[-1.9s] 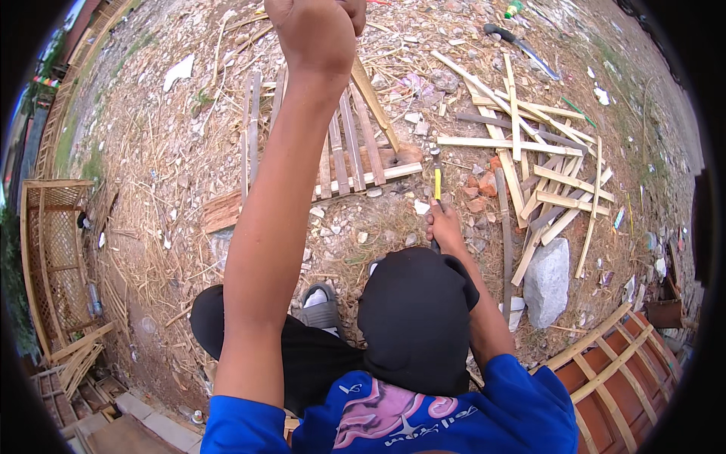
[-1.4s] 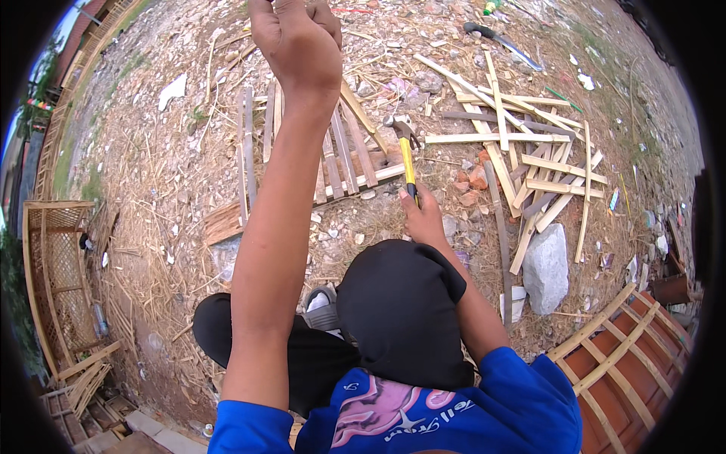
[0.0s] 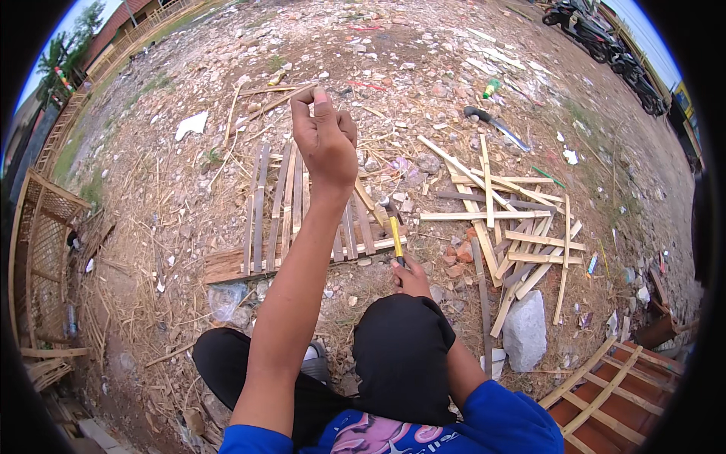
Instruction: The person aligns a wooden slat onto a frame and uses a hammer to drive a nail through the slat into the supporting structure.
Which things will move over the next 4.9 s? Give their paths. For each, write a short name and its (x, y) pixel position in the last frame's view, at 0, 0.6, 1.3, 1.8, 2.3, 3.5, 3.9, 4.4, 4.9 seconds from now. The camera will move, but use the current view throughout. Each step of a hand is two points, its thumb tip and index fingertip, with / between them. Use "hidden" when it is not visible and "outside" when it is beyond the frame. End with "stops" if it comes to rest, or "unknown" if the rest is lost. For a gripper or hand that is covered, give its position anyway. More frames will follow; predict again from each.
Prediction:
claw hammer with yellow and black handle: (398, 249) (400, 255) (400, 237) (399, 252) (408, 239) (419, 296) (422, 303) stops
single pale bamboo slat: (361, 191) (357, 186) (357, 184) (354, 179) (337, 175) (294, 243) (306, 280) (349, 286) (334, 213)
left hand: (319, 91)/(328, 98) (316, 84)/(327, 94) (316, 84)/(325, 90) (316, 82)/(324, 93) (289, 89)/(294, 98) (147, 159)/(156, 164) (209, 212)/(219, 211) (273, 286)/(255, 291) (302, 309)/(301, 306)
right hand: (393, 262)/(392, 260) (392, 268)/(393, 264) (390, 259)/(397, 239) (401, 264)/(405, 246) (403, 255)/(408, 240) (427, 291)/(445, 269) (389, 321)/(390, 323) (389, 290)/(399, 276) (382, 254)/(379, 235)

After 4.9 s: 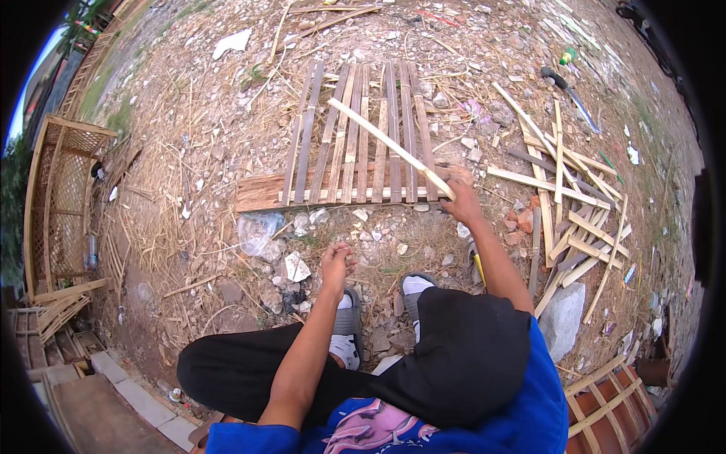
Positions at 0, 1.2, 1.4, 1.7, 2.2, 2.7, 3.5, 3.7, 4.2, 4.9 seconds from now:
single pale bamboo slat: (397, 148) (361, 80) outside outside outside outside (469, 144) (456, 149) (501, 166) (378, 153)
slatted bamboo frame with dark crossbar: (361, 134) (323, 75) (340, 33) (320, 9) (295, 86) (344, 93) (373, 155) (365, 156) (373, 156) (372, 155)
left hand: (345, 250)/(345, 246) (369, 259)/(370, 254) (373, 251)/(374, 247) (375, 245)/(375, 242) (299, 208)/(310, 201) (312, 205)/(311, 205) (290, 176)/(275, 174) (283, 175)/(265, 174) (326, 189)/(318, 176) (375, 203)/(374, 197)
right hand: (443, 203)/(444, 182) (450, 75)/(445, 73) outside outside (518, 32)/(532, 58) (511, 73)/(517, 88) (463, 204)/(461, 211) (454, 207)/(453, 213) (475, 215)/(472, 220) (447, 228)/(458, 223)

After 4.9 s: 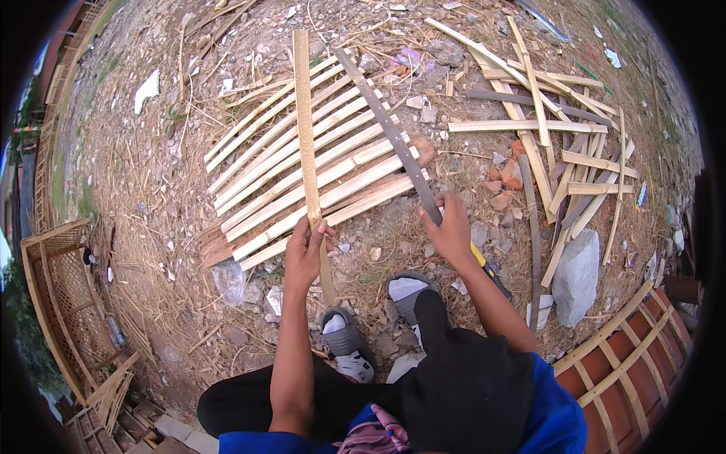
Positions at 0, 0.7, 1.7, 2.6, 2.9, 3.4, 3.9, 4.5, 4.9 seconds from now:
single pale bamboo slat: (309, 165) (343, 225) (338, 239) (328, 195) (337, 191) (330, 197) (325, 202) (321, 205) (320, 203)
slatted bamboo frame with dark crossbar: (312, 159) (313, 154) (296, 151) (291, 125) (294, 129) (296, 130) (299, 135) (293, 131) (293, 131)
left hand: (324, 224)/(324, 214) (310, 267)/(302, 258) (328, 256)/(320, 242) (316, 207)/(311, 192) (319, 209)/(314, 192) (307, 216)/(306, 199) (302, 221)/(300, 205) (295, 226)/(293, 209) (296, 222)/(293, 207)
right hand: (420, 215)/(432, 204) (429, 155)/(424, 163) (415, 155)/(416, 178) (390, 125)/(392, 151) (397, 136)/(398, 156) (407, 184)/(418, 169) (411, 192)/(419, 176) stops

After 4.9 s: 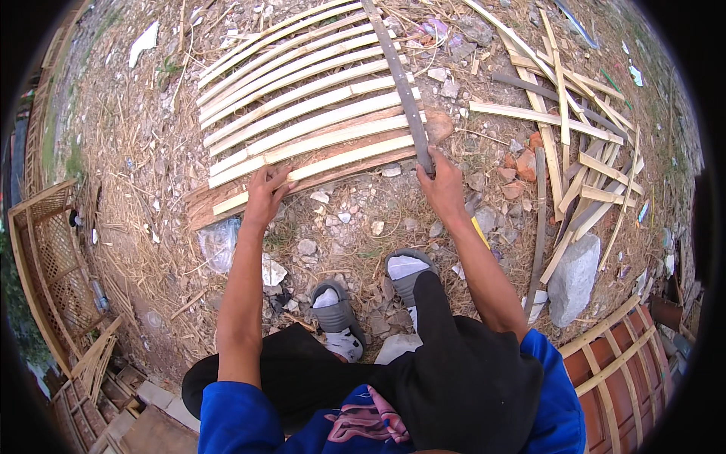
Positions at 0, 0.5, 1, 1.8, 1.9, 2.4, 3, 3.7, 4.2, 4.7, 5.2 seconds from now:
left hand: (291, 186)/(290, 169) (293, 184)/(296, 167) (293, 183)/(296, 167) (294, 182)/(289, 165) (295, 181)/(290, 166) (292, 178)/(282, 161) (283, 172)/(270, 155) (282, 173)/(271, 158) (282, 173)/(267, 158) (291, 183)/(285, 170) (290, 183)/(285, 172)

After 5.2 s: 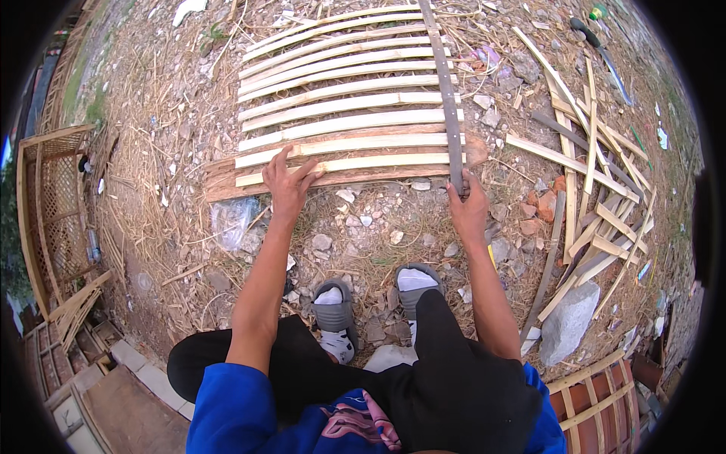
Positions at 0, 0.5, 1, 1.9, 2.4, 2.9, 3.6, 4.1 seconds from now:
claw hammer with yellow and black handle: (491, 254) (491, 254) (491, 254) (491, 254) (495, 262) (485, 274) (490, 256) (488, 241)
left hand: (319, 174)/(316, 162) (320, 173)/(313, 158) (232, 216)/(227, 206) (252, 200)/(246, 198) (242, 168)/(236, 163) (451, 152)/(448, 145) (453, 154)/(453, 147) (456, 161)/(457, 155)
right hand: (450, 185)/(462, 173) (453, 185)/(467, 172) (479, 222)/(483, 207) (459, 272)/(463, 257) (486, 268)/(501, 254) (484, 276)/(494, 261) (490, 258)/(498, 245) (486, 246)/(495, 231)

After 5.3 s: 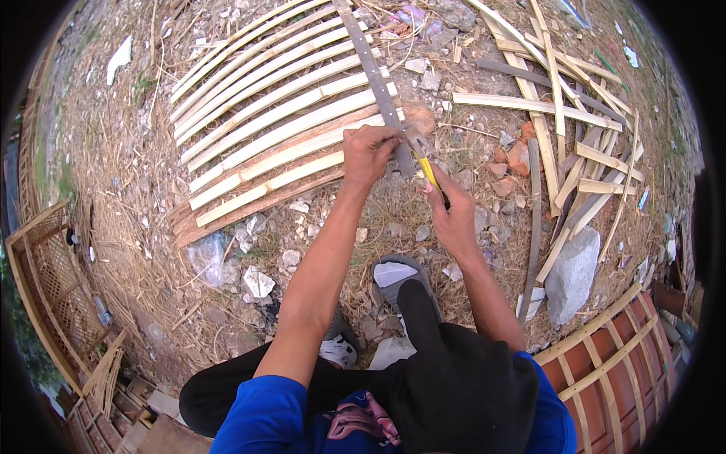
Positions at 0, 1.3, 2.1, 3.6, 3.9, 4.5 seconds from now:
claw hammer with yellow and black handle: (431, 177) (433, 169) (430, 172) (436, 168) (432, 175) (441, 162)

